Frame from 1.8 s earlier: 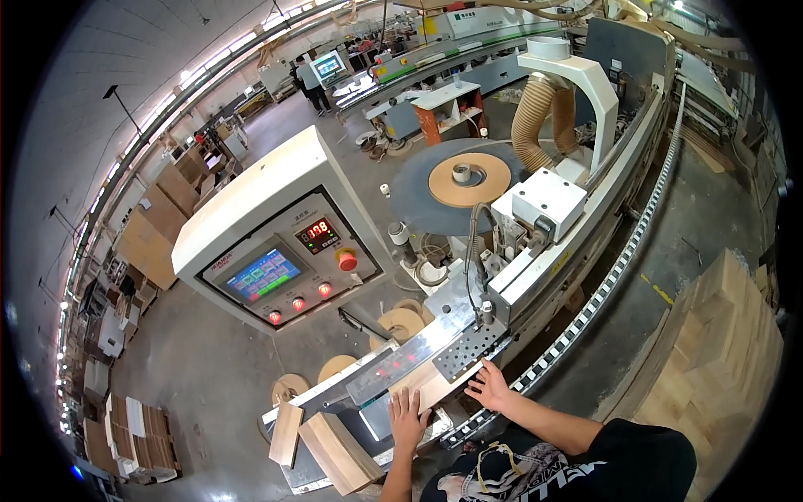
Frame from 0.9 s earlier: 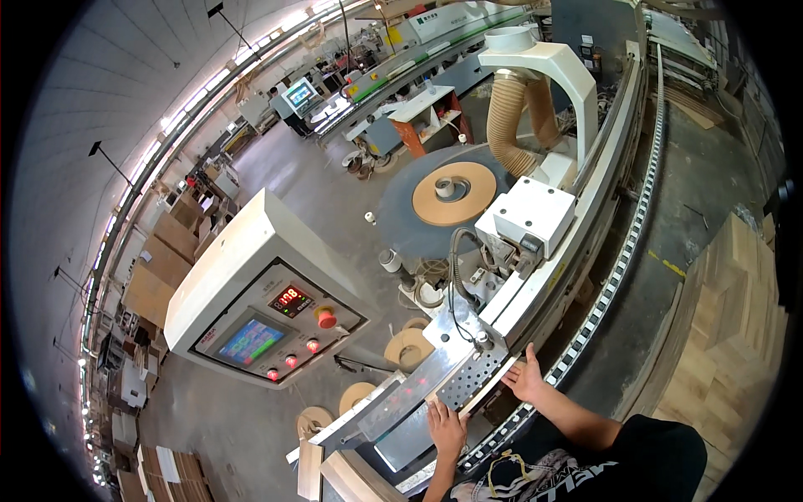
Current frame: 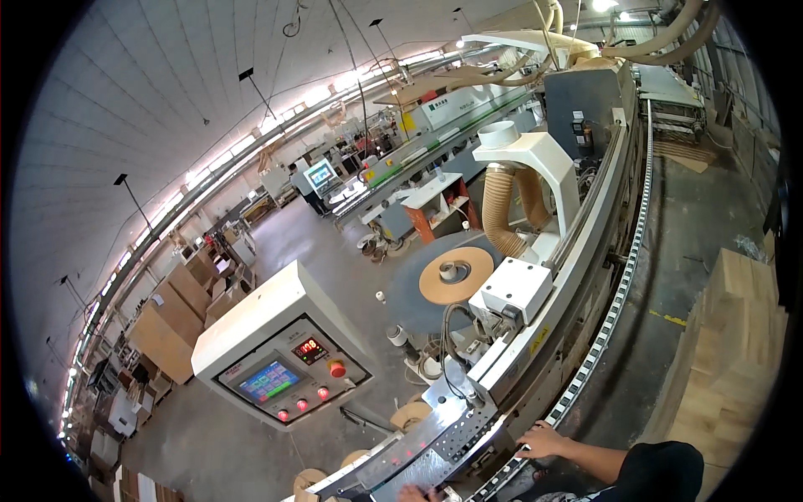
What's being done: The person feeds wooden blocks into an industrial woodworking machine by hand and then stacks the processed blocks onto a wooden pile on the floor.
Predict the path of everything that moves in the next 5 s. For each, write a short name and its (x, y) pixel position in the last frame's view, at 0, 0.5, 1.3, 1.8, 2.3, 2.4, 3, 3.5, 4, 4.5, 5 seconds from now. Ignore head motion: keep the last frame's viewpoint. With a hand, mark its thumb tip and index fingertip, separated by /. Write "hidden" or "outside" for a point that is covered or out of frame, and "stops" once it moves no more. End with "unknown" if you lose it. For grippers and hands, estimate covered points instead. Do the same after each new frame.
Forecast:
light wooden board: outside outside (393, 498) (431, 465) (436, 461) (437, 462) (444, 450) (459, 447) (493, 428) (502, 423) hidden
left hand: (435, 491)/(414, 488) outside outside/(383, 500) (454, 479)/(434, 459) (452, 474)/(432, 459) (443, 472)/(427, 466) (422, 475)/(403, 462) (446, 485)/(432, 467) (484, 450)/(471, 448) (445, 440)/(460, 458) (359, 495)/(337, 499)
right hand: (514, 455)/(518, 439) (518, 465)/(519, 443) (518, 464)/(518, 442) (497, 458)/(501, 447) (483, 436)/(478, 440) (483, 440)/(479, 443) (487, 434)/(479, 443) (510, 421)/(485, 428) (535, 369)/(517, 387) (524, 418)/(529, 414) (516, 440)/(523, 434)

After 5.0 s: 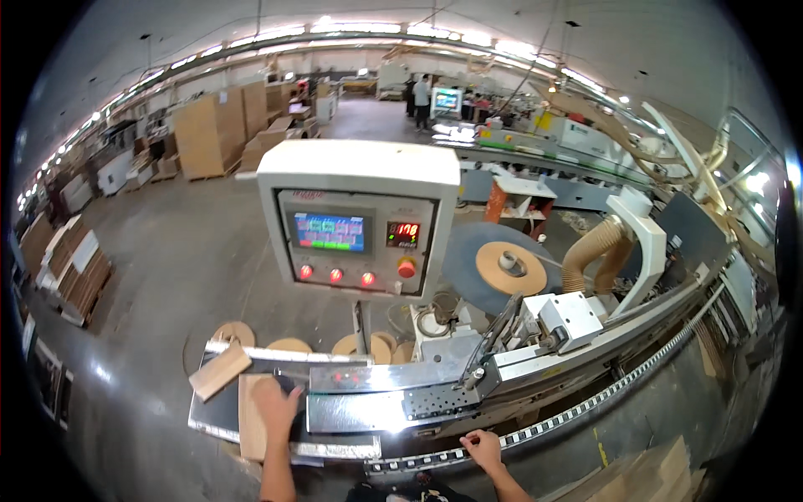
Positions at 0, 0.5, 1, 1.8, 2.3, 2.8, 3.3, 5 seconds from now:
light wooden board: (257, 417) (260, 410) (312, 407) (399, 411) (396, 411) (407, 406) (436, 412) hidden
light wooden board: hidden hidden (260, 417) (260, 417) (260, 417) hidden hidden (299, 407)
left hand: (301, 394)/(276, 384) (280, 424)/(243, 407) (317, 439)/(302, 404) (403, 431)/(404, 405) (369, 433)/(365, 405) (382, 430)/(368, 401) (414, 424)/(390, 414) (297, 435)/(275, 400)
right hand: (462, 439)/(469, 438) (540, 389)/(555, 383) (437, 436)/(438, 440) (449, 410)/(422, 416) (450, 414)/(417, 419) (460, 412)/(433, 414) (486, 404)/(462, 409) (467, 437)/(471, 435)

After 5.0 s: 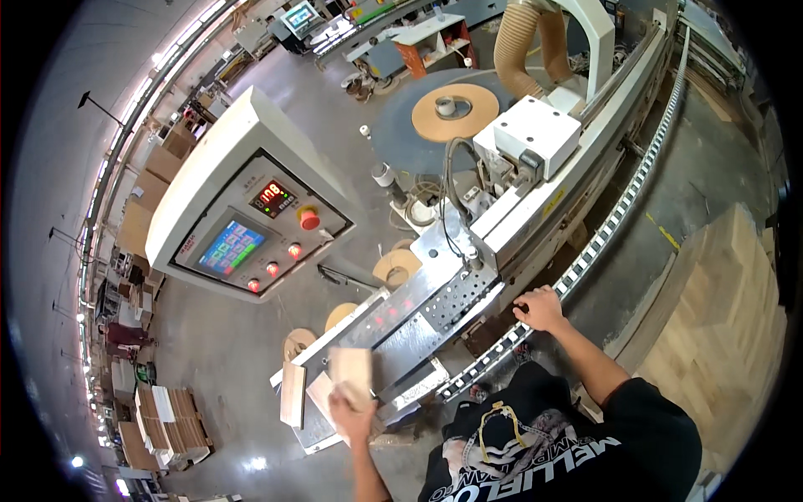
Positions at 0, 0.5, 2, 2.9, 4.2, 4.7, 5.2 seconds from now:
light wooden board: (353, 384) (434, 343) (478, 301) hidden hidden hidden hidden
light wooden board: (325, 403) (325, 403) (325, 403) (306, 435) (351, 395) (423, 326) (450, 305)
left hand: (371, 405)/(334, 390) (444, 358)/(422, 329) (471, 325)/(452, 319) (349, 395)/(328, 404) (415, 389)/(384, 360) (449, 343)/(437, 327) (430, 360)/(417, 337)
right hand: (516, 312)/(519, 305) (500, 305)/(499, 299) (543, 261)/(529, 266) (552, 232)/(541, 240) (515, 329)/(514, 312) (501, 327)/(505, 312) (486, 305)/(482, 304)

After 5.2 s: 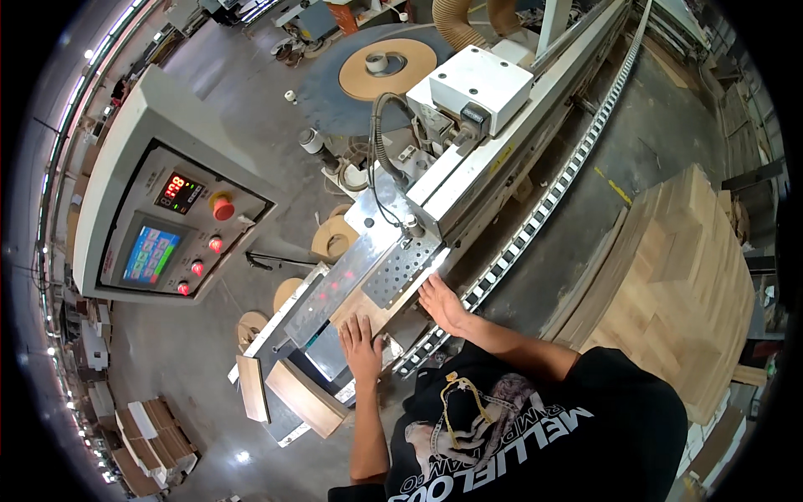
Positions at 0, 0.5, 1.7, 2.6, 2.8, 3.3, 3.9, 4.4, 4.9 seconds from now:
light wooden board: (302, 400) (302, 400) hidden hidden hidden (369, 334) (364, 312) (388, 297) (395, 283)
left hand: (381, 336)/(365, 315) (382, 331)/(363, 313) (347, 343)/(318, 340) (373, 321)/(343, 307) (368, 333)/(338, 318) (383, 355)/(355, 329) (389, 320)/(372, 309) (373, 343)/(360, 321) (391, 319)/(378, 314)
right hand: (433, 275)/(428, 271) (461, 250)/(442, 261) (452, 320)/(451, 290) (453, 319)/(451, 283) (453, 320)/(450, 284) (452, 322)/(449, 286) (415, 318)/(422, 283) (418, 306)/(427, 285) (438, 274)/(446, 263)

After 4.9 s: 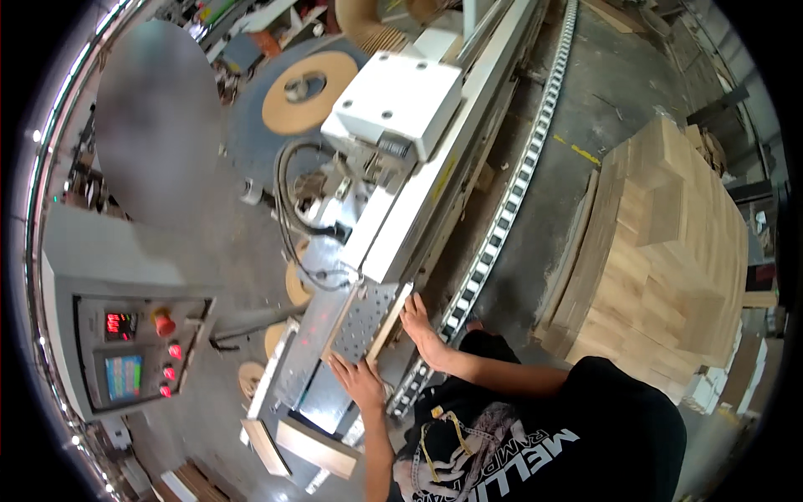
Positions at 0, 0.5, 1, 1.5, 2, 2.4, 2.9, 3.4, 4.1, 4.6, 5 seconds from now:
light wooden board: (369, 324) (403, 293) hidden hidden hidden hidden hidden hidden hidden hidden hidden
light wooden board: (315, 451) hidden hidden hidden (316, 436) (303, 443) (360, 373) (364, 336) (372, 323) (403, 298) hidden
left hand: (374, 362)/(360, 360) (394, 320)/(378, 331) (365, 375)/(350, 371) (304, 437)/(312, 448) (325, 432)/(302, 448) (314, 439)/(284, 446) (379, 386)/(345, 360) (374, 362)/(348, 351) (372, 364)/(354, 360) (402, 320)/(387, 327) (376, 370)/(354, 368)
right hand: (407, 314)/(416, 294) (425, 250)/(433, 247) (430, 324)/(427, 298) (444, 343)/(437, 316) (449, 339)/(441, 310) (451, 338)/(442, 309) (411, 344)/(415, 309) (398, 320)/(391, 313) (417, 293)/(408, 293) (456, 239)/(440, 245) (450, 314)/(445, 287)

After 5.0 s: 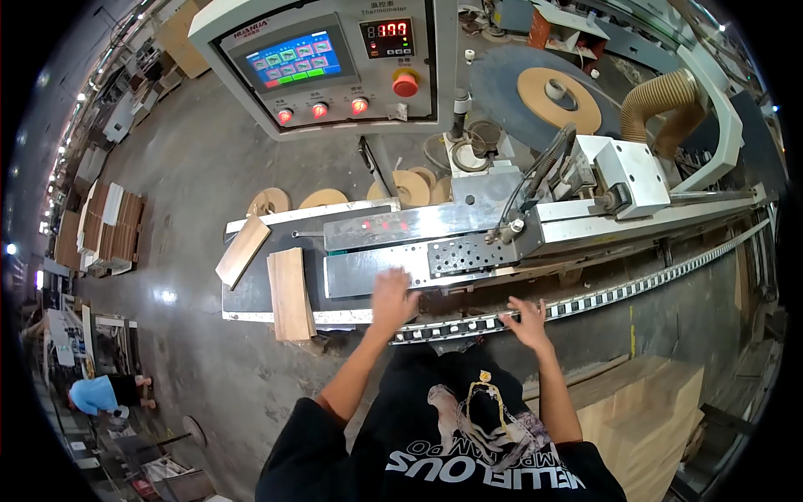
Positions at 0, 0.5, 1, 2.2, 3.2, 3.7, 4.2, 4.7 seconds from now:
light wooden board: (289, 295) (290, 291) (287, 269) (449, 261) (490, 266) hidden hidden hidden
light wooden board: hidden hidden (317, 304) (317, 304) (317, 304) (312, 295) (309, 289) (297, 267)
left hand: (416, 292)/(405, 274) (307, 295)/(275, 290) (302, 291)/(278, 267) (403, 289)/(401, 262) (443, 274)/(422, 253) (344, 276)/(327, 270) (329, 289)/(313, 277) (301, 274)/(273, 256)
right hand: (502, 315)/(514, 297) (495, 319)/(509, 302) (493, 315)/(507, 299) (482, 282)/(491, 276) (542, 268)/(545, 264) (470, 313)/(483, 301) stops

